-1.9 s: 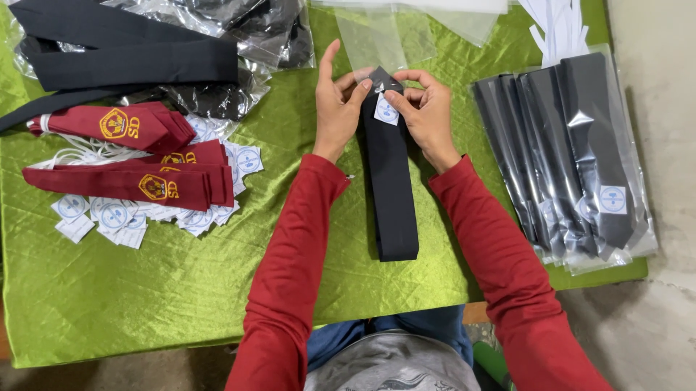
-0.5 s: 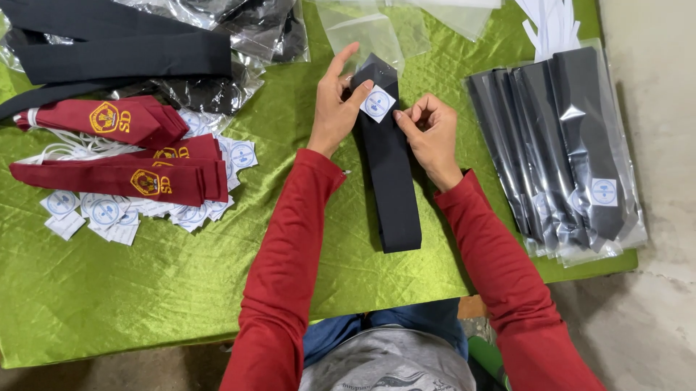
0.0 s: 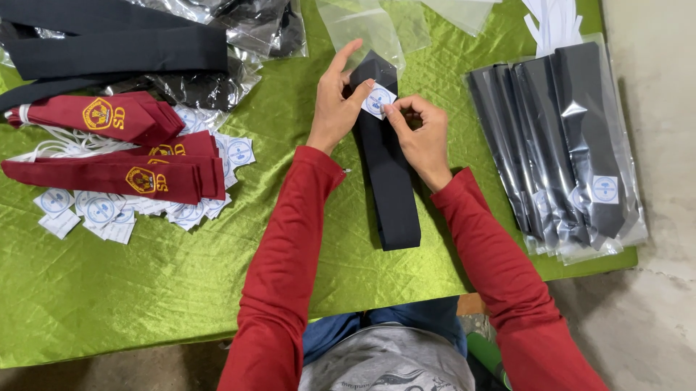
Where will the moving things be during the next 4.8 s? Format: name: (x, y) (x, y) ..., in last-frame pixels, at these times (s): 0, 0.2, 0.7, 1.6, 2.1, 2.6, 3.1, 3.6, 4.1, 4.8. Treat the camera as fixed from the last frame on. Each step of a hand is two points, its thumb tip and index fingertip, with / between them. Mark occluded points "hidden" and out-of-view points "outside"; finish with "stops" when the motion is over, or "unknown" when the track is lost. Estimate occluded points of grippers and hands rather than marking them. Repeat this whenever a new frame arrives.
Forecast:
black necktie: (388, 155) (388, 156) (386, 165) (392, 158) (392, 151) (392, 149) (389, 162) (388, 159) (389, 154) (376, 133)
clear plastic sleeve: (360, 30) (359, 32) (361, 39) (362, 32) (372, 33) (382, 38) (367, 48) (362, 48) (362, 52) (363, 54)
white label with blue logo: (378, 101) (384, 96) (376, 109) (378, 99) (384, 93) (388, 89) (374, 102) (376, 100) (380, 95) (374, 76)
left hand: (373, 82)/(364, 42) (371, 81)/(363, 41) (380, 82)/(361, 38) (382, 78)/(321, 40) (372, 77)/(328, 48) (379, 90)/(375, 101) (370, 75)/(362, 55) (352, 73)/(335, 48) (354, 78)/(345, 46) (365, 80)/(350, 46)
right hand: (385, 106)/(389, 115) (393, 99)/(396, 112) (382, 104)/(391, 117) (386, 106)/(409, 118) (391, 101)/(413, 118) (395, 98)/(418, 113) (382, 108)/(410, 121) (383, 107)/(408, 121) (389, 102)/(412, 118) (377, 131)/(415, 130)

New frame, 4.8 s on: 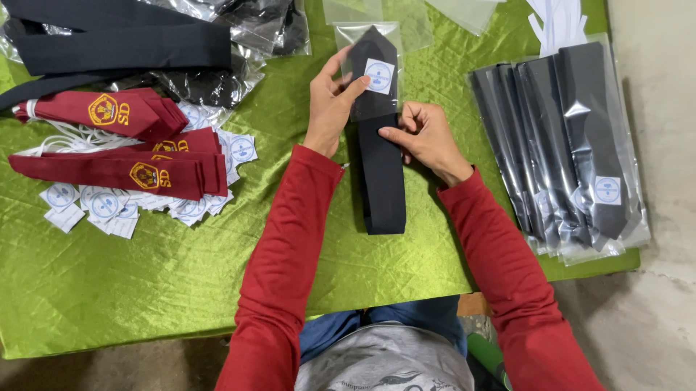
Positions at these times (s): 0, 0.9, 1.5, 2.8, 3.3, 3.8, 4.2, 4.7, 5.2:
black necktie: (380, 133) (379, 139) (382, 141) (376, 146) (378, 134) (377, 133) (379, 129) (379, 127) (408, 122)
clear plastic sleeve: (368, 54) (371, 58) (377, 80) (375, 127) (377, 123) (376, 123) (377, 123) (379, 124) (407, 120)
left hand: (369, 80)/(354, 46) (376, 97)/(353, 64) (377, 132)/(360, 99) (374, 190)/(354, 148) (377, 193)/(359, 155) (386, 203)/(359, 153) (389, 206)/(360, 153) (389, 214)/(359, 147) (396, 216)/(367, 166)
right hand: (380, 130)/(418, 130) (376, 255)/(385, 207) (398, 221)/(385, 209) (394, 230)/(387, 227) (397, 216)/(390, 214) (401, 216)/(392, 215) (406, 214)/(400, 215) (417, 208)/(425, 192) (453, 187)/(450, 183)

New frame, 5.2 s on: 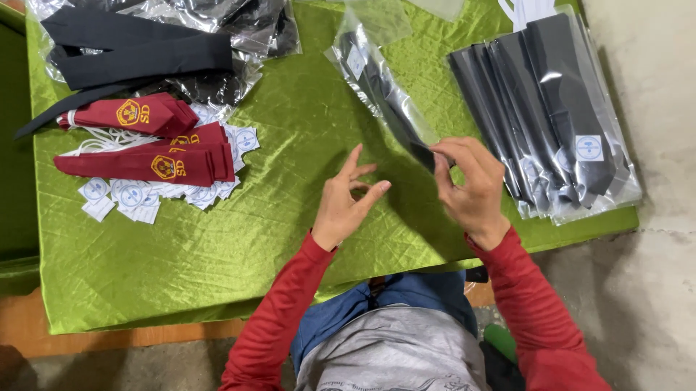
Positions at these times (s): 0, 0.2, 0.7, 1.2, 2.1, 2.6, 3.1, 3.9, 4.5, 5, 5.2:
black necktie: (386, 96) (412, 110) (399, 128) (368, 146) (369, 121) (370, 114) (374, 108) (387, 102) (386, 102) (461, 92) (599, 105)
clear plastic sleeve: (385, 95) (408, 108) (397, 124) (368, 147) (370, 123) (370, 117) (374, 109) (387, 103) (386, 103) (461, 94) (597, 108)
white label with blue logo: (356, 62) (365, 97) (394, 208) (376, 198) (386, 175) (380, 170) (378, 168) (397, 163) (399, 161) (456, 174) (602, 181)
left hand: (387, 187)/(358, 145) (393, 167)/(373, 111) (405, 96)/(384, 58) (343, 89)/(343, 68) (341, 92)/(341, 71) (354, 103)/(342, 68) (365, 112)/(346, 69) (395, 145)/(376, 106) (399, 230)/(386, 181) (374, 308)/(378, 288) (343, 302)/(346, 291)
right hand: (434, 152)/(429, 147) (484, 116)/(463, 127) (428, 30)/(436, 2) (377, 84)/(380, 70) (373, 88)/(372, 89) (368, 90)/(368, 81) (379, 82)/(381, 71) (394, 76)/(401, 58) (394, 74)/(401, 53) (482, 66)/(490, 36) (616, 38)/(625, 35)

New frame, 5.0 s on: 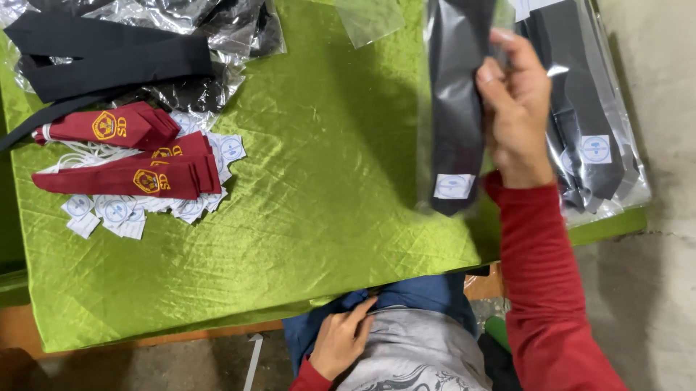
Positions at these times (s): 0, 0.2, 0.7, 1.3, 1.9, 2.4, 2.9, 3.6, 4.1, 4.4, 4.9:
black necktie: (458, 98) (608, 107) (591, 107) (557, 111) (561, 112) (566, 116) (565, 116) (580, 118) (561, 118) (555, 124) (554, 126)
clear plastic sleeve: (458, 100) (606, 110) (591, 107) (557, 112) (561, 113) (566, 117) (565, 117) (580, 119) (561, 119) (555, 125) (554, 127)
white label with blue logo: (452, 187) (610, 189) (617, 163) (562, 166) (571, 166) hidden hidden (597, 174) (586, 173) (572, 179) (578, 177)
left hand: (372, 317)/(376, 296) (342, 308)/(344, 296) (343, 304)/(346, 293) (343, 302)/(347, 298) (343, 302)/(347, 305) (344, 301)/(347, 302) (344, 302)/(347, 305) (344, 301)/(347, 303) (343, 301)/(346, 303) (344, 301)/(349, 304) (346, 306)/(350, 294)
right hand: (480, 69)/(488, 36) (630, 33)/(640, 30) (591, 62)/(594, 47) (526, 82)/(540, 34) (531, 97)/(563, 50) (545, 106)/(538, 72) (530, 96)/(553, 63) (564, 113)/(559, 72) (526, 102)/(533, 55) (522, 104)/(530, 60) (529, 100)/(540, 54)

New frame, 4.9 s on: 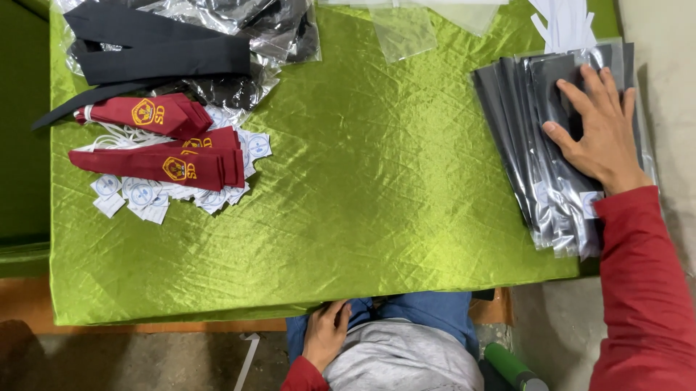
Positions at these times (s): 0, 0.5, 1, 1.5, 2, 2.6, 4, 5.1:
black necktie: (166, 59) (166, 59) (166, 59) (160, 64) (227, 69) (267, 114) (262, 220) (319, 113)
left hand: (346, 309)/(352, 299) (346, 316)/(352, 305) (66, 115)/(63, 110) (86, 66)/(63, 71) (312, 185)/(320, 183) (319, 153)/(336, 141) (130, 290)/(159, 239) (156, 255)/(133, 223)
right hand: (548, 124)/(562, 82) (539, 157)/(544, 127) (431, 225)/(428, 225) (439, 218)/(433, 219) (418, 218)/(410, 214) (364, 185)/(364, 199) (286, 258)/(258, 217) (456, 66)/(440, 67)

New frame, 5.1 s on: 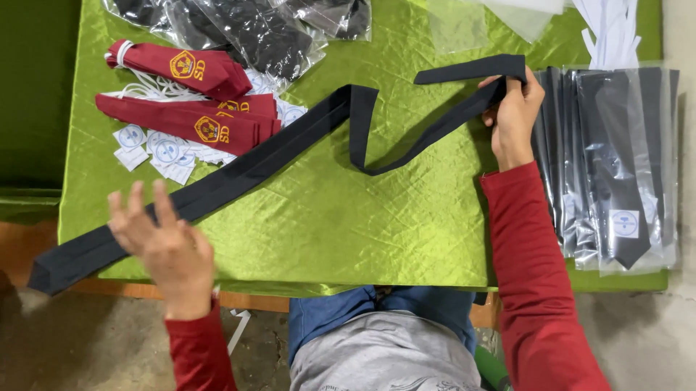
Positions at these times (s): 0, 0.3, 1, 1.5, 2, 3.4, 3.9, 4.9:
black necktie: (353, 98) (366, 87) (322, 156) (330, 161) (331, 159) (330, 162) (334, 158) (404, 222)
left hand: (184, 218)/(167, 181) (375, 181)/(378, 144) (305, 209)/(291, 184) (350, 218)/(355, 194) (361, 226)/(363, 194) (333, 216)/(333, 189) (343, 211)/(324, 188) (202, 158)/(185, 152)
right hand: (513, 70)/(497, 68) (527, 66)/(491, 77) (475, 67)/(476, 100) (437, 97)/(460, 65) (393, 130)/(393, 92) (456, 65)/(470, 33) (418, 127)/(425, 112) (486, 252)/(455, 205)

